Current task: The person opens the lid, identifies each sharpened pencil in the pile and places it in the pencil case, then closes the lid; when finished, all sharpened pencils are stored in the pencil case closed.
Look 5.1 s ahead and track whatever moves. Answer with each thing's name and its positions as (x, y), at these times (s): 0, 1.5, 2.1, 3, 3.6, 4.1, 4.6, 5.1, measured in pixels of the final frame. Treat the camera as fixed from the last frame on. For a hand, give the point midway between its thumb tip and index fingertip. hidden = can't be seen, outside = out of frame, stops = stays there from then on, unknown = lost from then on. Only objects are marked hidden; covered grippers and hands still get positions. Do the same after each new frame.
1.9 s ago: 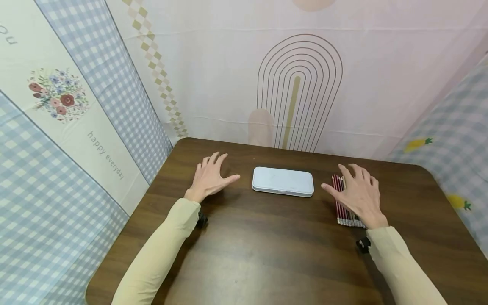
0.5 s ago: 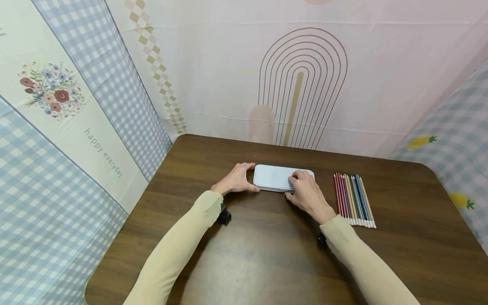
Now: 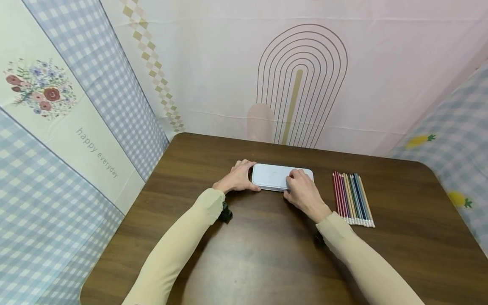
right hand: (290, 188) (287, 188) (292, 184) (301, 165) (310, 150) (308, 148) (307, 148) (325, 158)

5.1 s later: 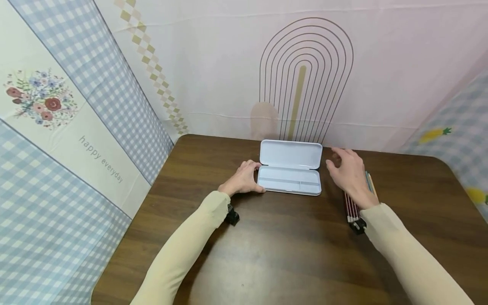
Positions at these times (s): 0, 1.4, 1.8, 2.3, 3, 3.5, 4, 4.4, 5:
yellow sharpened pencil: (374, 187) (377, 198) (378, 198) (381, 199) (385, 189) (361, 177) (324, 175) (297, 175) (288, 175)
right hand: (332, 155) (384, 205) (384, 207) (383, 209) (391, 201) (374, 191) (338, 184) (313, 180) (301, 177)

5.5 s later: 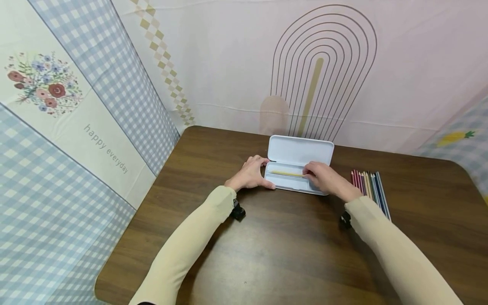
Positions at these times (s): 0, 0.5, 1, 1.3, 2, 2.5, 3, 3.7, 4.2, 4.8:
right hand: (306, 177) (307, 178) (306, 178) (306, 177) (315, 173) (341, 178) (368, 189) (384, 206) (388, 212) (385, 212)

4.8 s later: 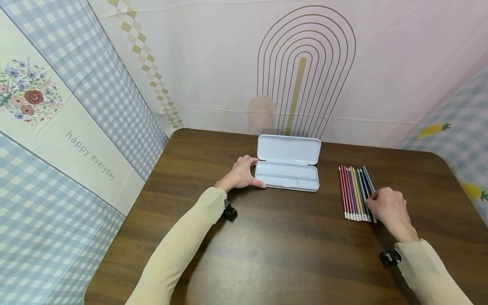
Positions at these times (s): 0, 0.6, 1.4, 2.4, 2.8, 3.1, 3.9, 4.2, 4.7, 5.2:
dark navy sharpened pencil: (365, 191) (366, 193) (365, 192) (333, 177) (313, 171) (301, 172) (287, 173) stops
right hand: (372, 204) (371, 205) (369, 203) (343, 186) (326, 180) (314, 177) (297, 175) stops

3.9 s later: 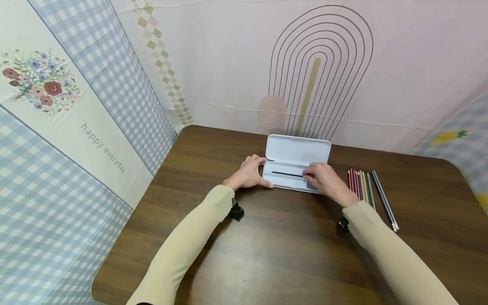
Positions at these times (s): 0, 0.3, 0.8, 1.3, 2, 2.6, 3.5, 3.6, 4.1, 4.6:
right hand: (305, 176) (305, 176) (304, 175) (303, 175) (303, 175) (304, 175) (308, 171) (311, 171) (335, 175) (358, 191)

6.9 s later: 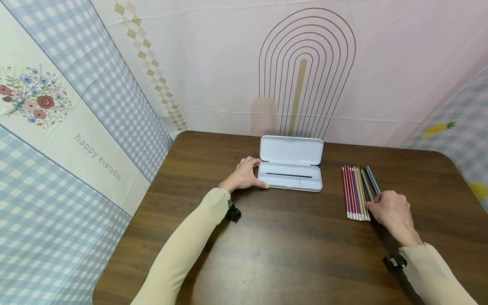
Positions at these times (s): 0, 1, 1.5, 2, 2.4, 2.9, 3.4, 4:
green sharpened pencil: (369, 192) (358, 184) (323, 177) (303, 172) (293, 170) (289, 171) (286, 171) (285, 171)
right hand: (372, 206) (363, 197) (336, 190) (320, 182) (311, 176) (304, 173) stops

